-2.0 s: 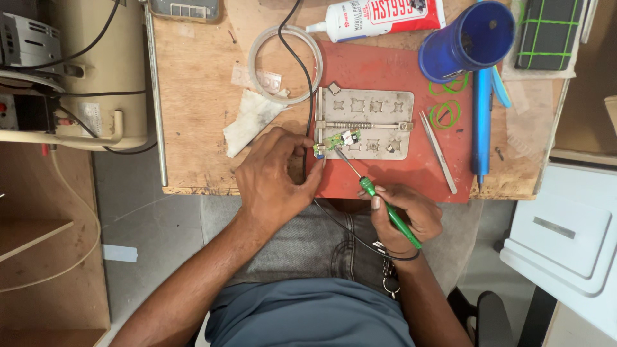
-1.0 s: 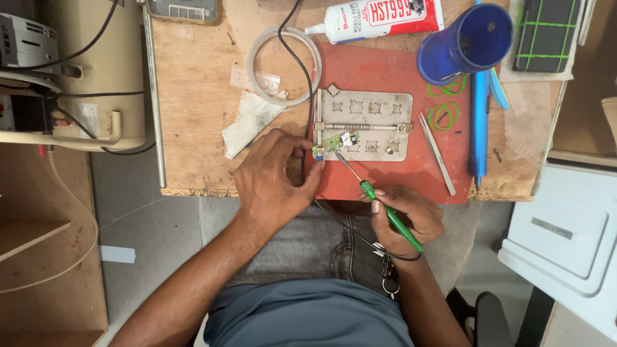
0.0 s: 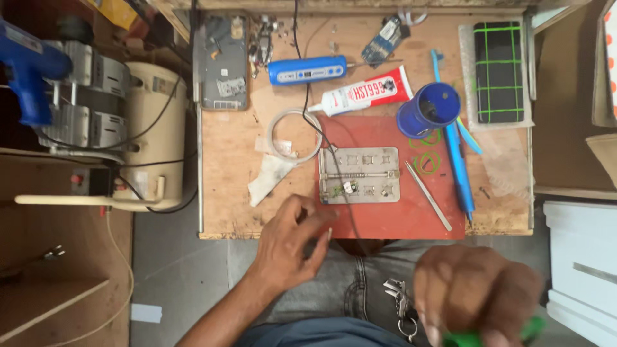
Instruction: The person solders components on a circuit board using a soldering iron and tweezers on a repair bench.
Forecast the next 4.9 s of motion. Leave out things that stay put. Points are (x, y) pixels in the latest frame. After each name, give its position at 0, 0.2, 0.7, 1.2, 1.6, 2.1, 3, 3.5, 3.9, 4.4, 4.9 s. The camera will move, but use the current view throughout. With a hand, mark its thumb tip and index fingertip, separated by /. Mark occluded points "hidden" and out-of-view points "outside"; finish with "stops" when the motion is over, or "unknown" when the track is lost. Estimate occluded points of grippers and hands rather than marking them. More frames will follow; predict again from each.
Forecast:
green soldering iron with black cord: (477, 338) (508, 333) (597, 316) outside (579, 343) (468, 290) (380, 248) stops
blue mini rotary tool: (308, 70) (308, 70) (308, 70) (318, 82) (304, 68) stops
left hand: (328, 234)/(332, 216) (343, 247)/(347, 219) (378, 212)/(380, 199) (278, 88)/(269, 87) (225, 118)/(222, 116) (240, 231)/(238, 227) (323, 208)/(317, 187) (328, 201)/(321, 189) stops
right hand: (510, 344)/(493, 338) outside outside outside outside outside (369, 230)/(376, 227) stops

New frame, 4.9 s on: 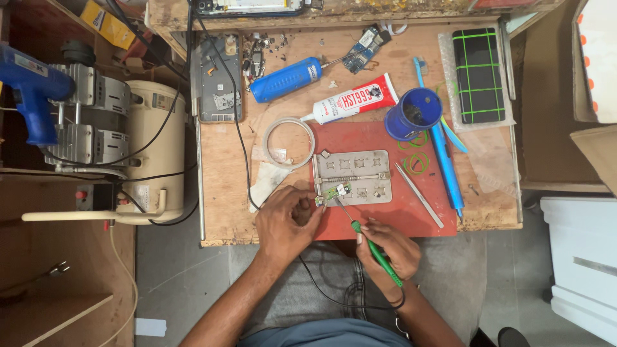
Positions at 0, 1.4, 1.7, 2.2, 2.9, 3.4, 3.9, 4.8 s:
green soldering iron with black cord: (372, 247) (372, 247) (385, 250) (357, 246) (307, 240) (277, 225) (278, 222) (288, 234)
left hand: (320, 209)/(313, 198) (320, 209)/(312, 199) (319, 209)/(312, 199) (306, 201)/(298, 198) (308, 236)/(306, 230) (284, 227)/(277, 219) (280, 224)/(276, 220) (290, 237)/(288, 230)
right hand: (361, 229)/(367, 229) (360, 231)/(366, 229) (370, 242)/(374, 234) outside (352, 251)/(349, 224) (339, 255)/(327, 260) (335, 255)/(324, 258) (331, 265)/(323, 280)

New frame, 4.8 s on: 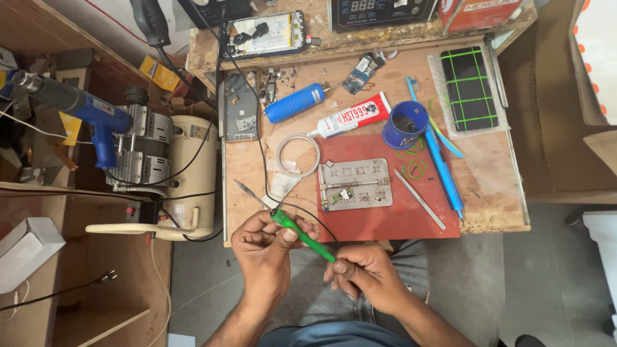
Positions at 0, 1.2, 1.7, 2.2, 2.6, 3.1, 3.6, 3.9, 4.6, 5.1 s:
green soldering iron with black cord: (296, 230) hidden hidden hidden (365, 282) (426, 294) (415, 276) (409, 267) (397, 249) (380, 242)
right hand: (336, 261)/(330, 278) (435, 197)/(437, 192) (407, 338)/(419, 317) (392, 336)/(401, 335) (353, 302)/(350, 294) (423, 295)/(435, 269) outside outside (386, 243)/(390, 232) (372, 234)/(376, 227)

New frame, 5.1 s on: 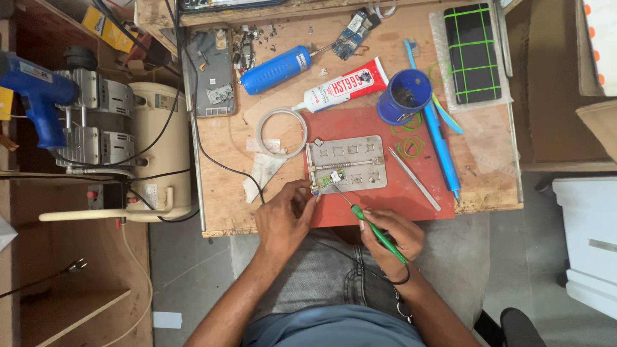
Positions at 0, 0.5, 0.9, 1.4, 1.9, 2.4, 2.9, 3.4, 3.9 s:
green soldering iron with black cord: (373, 228) (369, 229) (367, 230) (367, 230) (367, 231) (367, 233) (366, 228) (360, 218) (365, 229)
right hand: (364, 220)/(369, 213) (361, 219)/(365, 212) (359, 221)/(363, 214) (358, 223)/(362, 214) (358, 222)/(361, 213) (359, 224)/(362, 215) (358, 220)/(362, 207) (354, 213)/(355, 204) (356, 222)/(359, 211)

